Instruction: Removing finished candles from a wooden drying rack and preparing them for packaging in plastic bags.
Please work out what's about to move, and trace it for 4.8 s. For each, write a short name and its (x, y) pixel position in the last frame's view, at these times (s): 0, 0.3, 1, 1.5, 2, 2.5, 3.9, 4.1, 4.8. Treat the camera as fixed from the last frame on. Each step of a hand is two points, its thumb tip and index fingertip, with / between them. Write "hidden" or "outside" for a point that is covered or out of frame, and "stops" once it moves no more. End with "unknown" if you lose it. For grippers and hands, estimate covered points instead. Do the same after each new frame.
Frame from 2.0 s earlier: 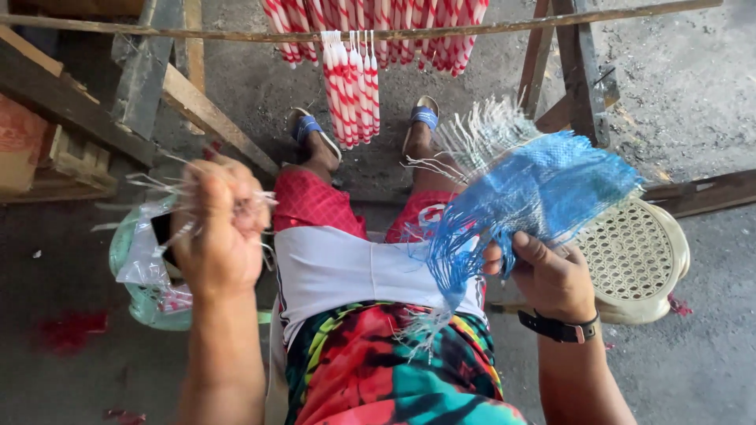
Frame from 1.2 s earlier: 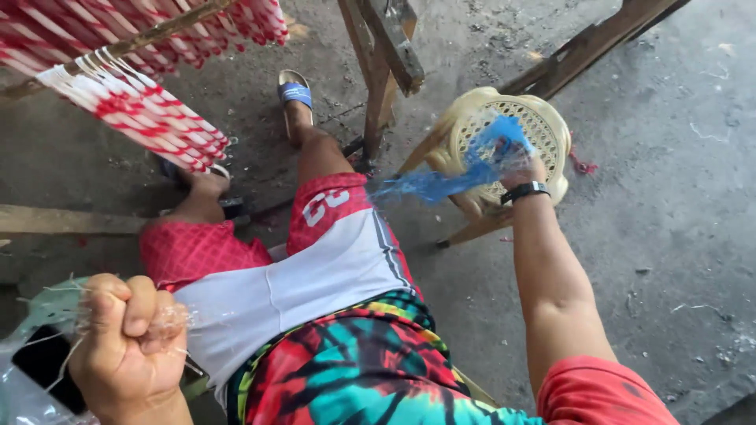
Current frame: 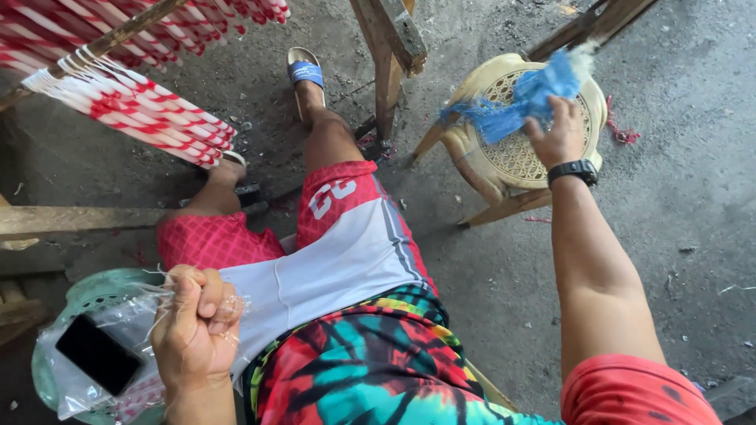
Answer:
frayed blue woven sack piece: (529, 97) (478, 101) (450, 106) (449, 116) (452, 126) stops
bunch of thin white plastic strands: (189, 305) (180, 305) (179, 307) (188, 306) (236, 282) (189, 302) outside (54, 424) (59, 412)
stack of clear plastic bags: (106, 348) (106, 348) (106, 348) (106, 348) (106, 348) (106, 348) (91, 357) (91, 361) (83, 362)
left hand: (182, 275)/(198, 295) (180, 279)/(197, 294) (185, 286)/(201, 302) (207, 282)/(213, 309) (261, 268)/(270, 275) (211, 285)/(229, 289) (64, 412)/(64, 417) (71, 404)/(71, 409) (74, 396)/(73, 401)
right hand: (528, 119)/(552, 95) (484, 113)/(474, 102) (434, 127)/(439, 100) (435, 147)/(437, 112) (354, 213)/(343, 192) (249, 334)/(230, 287) (135, 318)/(151, 293) (143, 322)/(153, 295) (135, 330)/(152, 308)

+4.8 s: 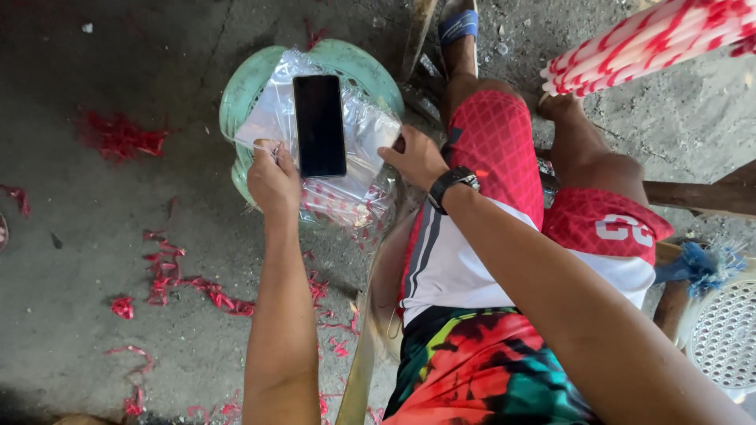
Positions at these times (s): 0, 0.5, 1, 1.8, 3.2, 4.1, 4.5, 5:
bunch of thin white plastic strands: (260, 148) (268, 151) (280, 155) (285, 159) (280, 156) (263, 156) (235, 179) (275, 161)
black smartphone: (319, 125) (319, 125) (319, 125) (319, 125) (371, 130) (385, 164) (388, 162) (389, 148)
stack of clear plastic bags: (321, 132) (313, 126) (301, 122) (302, 130) (303, 124) (323, 137) (328, 133) (325, 126)
left hand: (282, 148)/(276, 150) (287, 155)/(280, 153) (287, 153)/(285, 154) (287, 158)/(286, 157) (283, 158)/(284, 151) (279, 150)/(275, 152) (264, 178)/(260, 178) (298, 164)/(291, 163)
right hand: (379, 154)/(399, 148) (346, 135)/(376, 126) (328, 134)/(360, 122) (330, 131)/(338, 118) (376, 121)/(398, 143) (397, 159)/(403, 178) (399, 157)/(401, 170) (401, 140)/(411, 143)

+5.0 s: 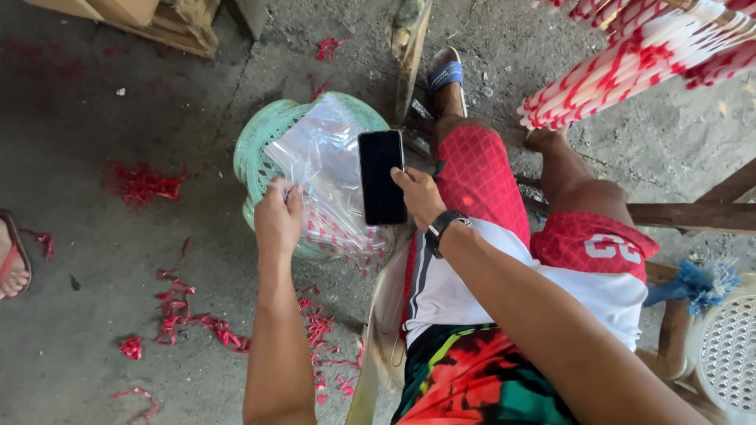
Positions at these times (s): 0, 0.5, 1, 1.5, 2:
black smartphone: (383, 177) (380, 172) (455, 163) (660, 232) outside
stack of clear plastic bags: (325, 159) (332, 157) (410, 162) (567, 214) (755, 344)
left hand: (301, 191)/(294, 191) (346, 236)/(343, 236) (329, 224)/(323, 226) (331, 202)/(324, 205) (323, 196)/(318, 186)
right hand: (392, 169)/(402, 172) (393, 169)/(398, 183) (467, 159)/(460, 162) (677, 227)/(659, 230) outside

